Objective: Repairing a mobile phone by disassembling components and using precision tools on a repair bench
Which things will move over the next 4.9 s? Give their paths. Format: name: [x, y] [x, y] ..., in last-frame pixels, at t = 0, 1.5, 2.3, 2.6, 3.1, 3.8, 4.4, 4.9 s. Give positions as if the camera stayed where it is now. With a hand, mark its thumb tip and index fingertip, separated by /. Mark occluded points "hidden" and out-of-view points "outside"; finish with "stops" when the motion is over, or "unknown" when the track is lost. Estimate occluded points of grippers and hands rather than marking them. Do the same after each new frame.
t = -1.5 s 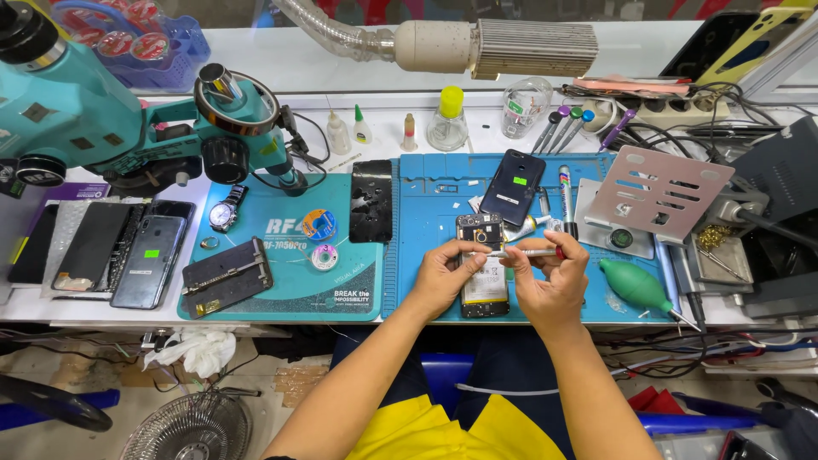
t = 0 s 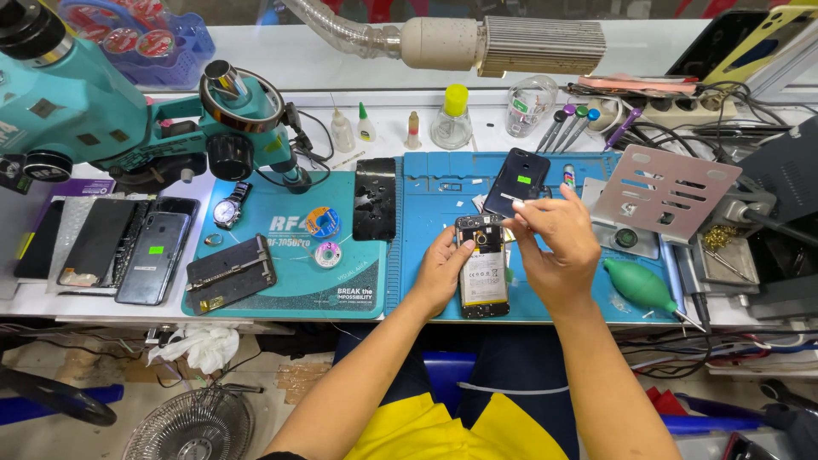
opened phone with exposed white battery: [482, 267] [416, 259] [425, 260] [400, 256] [394, 254] [486, 263] stops
silver precision screwdriver with red cap: [527, 210] [486, 219] [530, 207] [477, 205] [425, 213] [513, 217] [502, 230] [538, 218]
left hand: [473, 242]/[479, 229] [394, 240]/[360, 211] [397, 244]/[393, 218] [372, 240]/[360, 214] [368, 237]/[356, 210] [487, 240]/[491, 235] [491, 246]/[492, 242] [488, 243]/[491, 243]
right hand: [512, 217]/[513, 202] [488, 214]/[496, 205] [531, 203]/[547, 188] [470, 220]/[457, 213] [431, 226]/[433, 229] [498, 230]/[497, 229] [497, 246]/[490, 244] [537, 216]/[531, 190]

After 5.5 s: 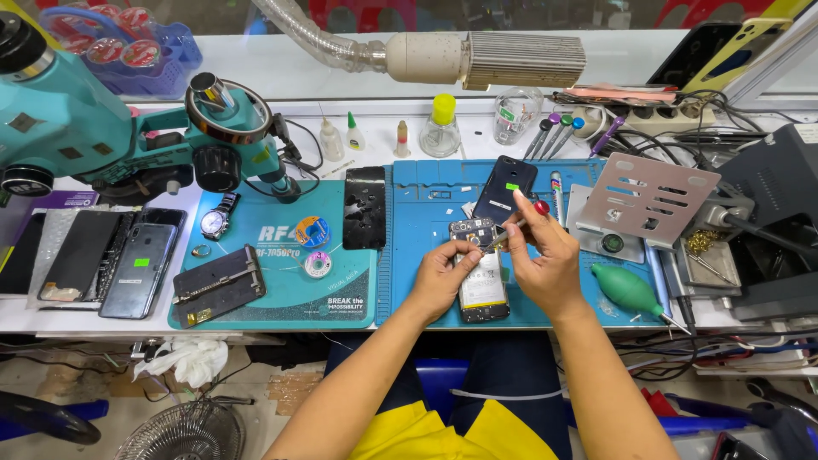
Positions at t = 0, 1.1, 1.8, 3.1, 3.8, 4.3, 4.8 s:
opened phone with exposed white battery: [479, 271] [481, 268] [478, 265] [475, 268] [371, 252] [401, 255] [475, 262]
silver precision screwdriver with red cap: [516, 226] [522, 233] [518, 235] [536, 226] [455, 239] [493, 232] [533, 242]
left hand: [482, 254]/[484, 252] [486, 260]/[480, 222] [469, 244]/[460, 213] [459, 244]/[466, 232] [345, 235]/[315, 209] [377, 238]/[367, 209] [469, 246]/[475, 236]
right hand: [514, 225]/[521, 193] [523, 233]/[546, 209] [523, 235]/[532, 220] [542, 221]/[557, 203] [458, 235]/[467, 236] [500, 227]/[511, 224] [546, 233]/[561, 232]

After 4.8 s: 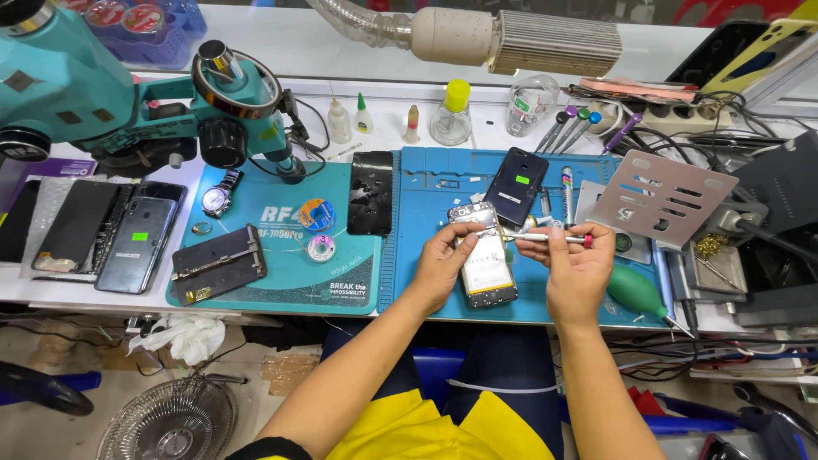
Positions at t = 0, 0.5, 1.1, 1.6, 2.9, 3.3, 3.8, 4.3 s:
silver precision screwdriver with red cap: [544, 238] [536, 241] [540, 244] [536, 243] [533, 235] [523, 231] stops
left hand: [479, 238]/[485, 228] [482, 239]/[485, 239] [493, 248]/[494, 244] [492, 249]/[493, 244] [496, 250]/[463, 194] [490, 241]/[490, 225] [488, 242]/[491, 240] [500, 255]/[488, 214]
right hand: [559, 228]/[574, 228] [546, 231]/[563, 229] [528, 242]/[562, 216] [534, 242]/[573, 214] [529, 232]/[569, 206] [521, 229]/[562, 200] [531, 227]/[574, 195] [528, 226]/[565, 197]

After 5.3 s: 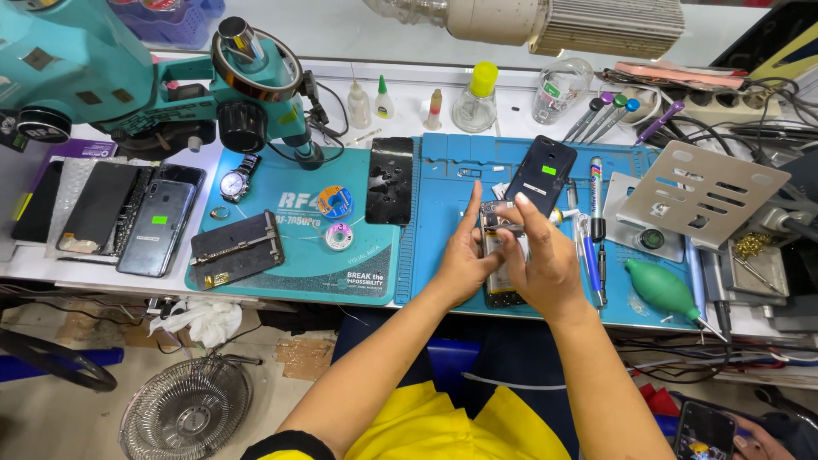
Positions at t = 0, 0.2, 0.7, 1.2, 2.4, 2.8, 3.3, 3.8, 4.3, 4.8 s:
opened phone with exposed white battery: [500, 254] [501, 254] [503, 256] [501, 256] [459, 240] [504, 240] [503, 241] [508, 251] stops
silver precision screwdriver with red cap: [514, 221] [518, 223] [519, 220] [511, 220] [552, 202] [556, 223] [556, 223] [559, 229] [545, 219] [539, 214]
left hand: [511, 246]/[478, 183] [497, 235]/[473, 185] [496, 234]/[474, 183] [491, 235]/[469, 184] [443, 222]/[449, 203] [490, 219]/[499, 214] [495, 219]/[499, 222] [513, 240]/[513, 237] [519, 252]/[490, 187] [515, 247]/[480, 185]
right hand: [507, 228]/[523, 193] [503, 223]/[504, 197] [505, 221]/[502, 195] [505, 221]/[499, 191] [574, 196]/[582, 185] [581, 217]/[591, 206] [582, 216]/[592, 203] [573, 217]/[587, 196] [556, 214]/[565, 208] [539, 207]/[543, 170]

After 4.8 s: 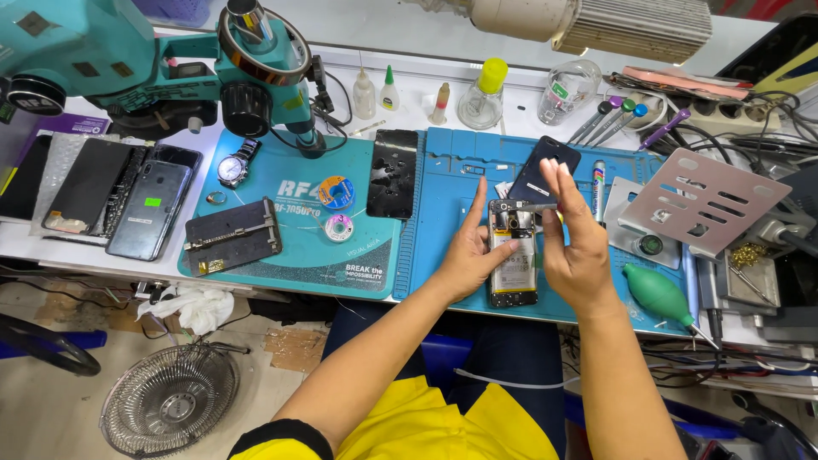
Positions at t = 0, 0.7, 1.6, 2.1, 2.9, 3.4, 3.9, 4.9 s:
opened phone with exposed white battery: [513, 253] [511, 254] [394, 225] [409, 232] [502, 248] [503, 247] [507, 251] [513, 259]
silver precision screwdriver with red cap: [547, 215] [544, 211] [504, 221] [513, 219] [559, 240] [561, 242] [570, 243] [559, 216]
left hand: [518, 247]/[485, 183] [516, 246]/[513, 221] [397, 218]/[354, 171] [411, 225]/[399, 184] [506, 228]/[512, 228] [502, 227]/[508, 229] [515, 244]/[512, 220] [511, 257]/[494, 193]
right hand: [547, 208]/[555, 171] [542, 198]/[552, 180] [508, 214]/[521, 216] [523, 210]/[537, 211] [566, 228]/[583, 241] [567, 231]/[585, 243] [575, 227]/[597, 239] [544, 202]/[572, 183]

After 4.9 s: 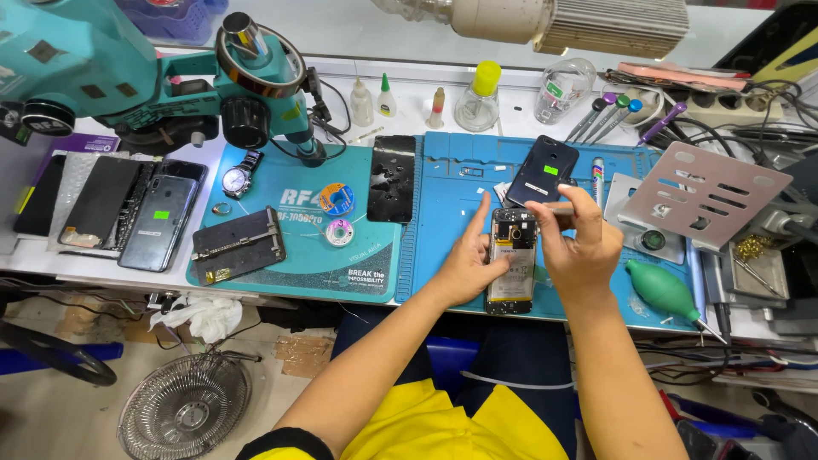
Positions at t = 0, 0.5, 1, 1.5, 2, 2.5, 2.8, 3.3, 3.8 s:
opened phone with exposed white battery: [511, 261] [508, 258] [509, 258] [389, 230] [383, 230] [492, 239] [490, 240] [491, 236] [488, 220]
silver precision screwdriver with red cap: [552, 216] [548, 211] [543, 210] [493, 216] [479, 209] [594, 220] [577, 200] [548, 226] hidden
left hand: [510, 258]/[490, 196] [510, 254]/[513, 228] [510, 254]/[512, 220] [391, 226]/[341, 176] [378, 226]/[351, 179] [481, 232]/[482, 208] [486, 229]/[491, 214] [484, 218]/[491, 210] [489, 222]/[492, 215]
right hand: [537, 203]/[563, 183] [542, 199]/[551, 172] [532, 204]/[543, 176] [493, 208]/[508, 212] [483, 201]/[495, 202] [603, 213]/[611, 215] [555, 186]/[547, 188] [558, 222]/[587, 225] [471, 179]/[492, 162]

